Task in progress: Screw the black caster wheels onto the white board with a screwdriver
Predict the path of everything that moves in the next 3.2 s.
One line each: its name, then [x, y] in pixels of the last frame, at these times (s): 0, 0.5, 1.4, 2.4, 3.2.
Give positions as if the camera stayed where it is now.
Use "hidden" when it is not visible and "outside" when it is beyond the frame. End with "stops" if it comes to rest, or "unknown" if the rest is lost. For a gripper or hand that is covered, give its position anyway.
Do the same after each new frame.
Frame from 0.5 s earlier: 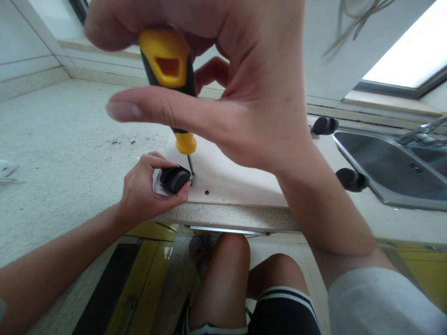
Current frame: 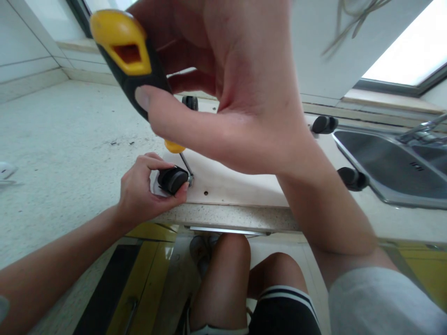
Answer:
yellow and black screwdriver: hidden [158, 94] [185, 81] [177, 83] [216, 97]

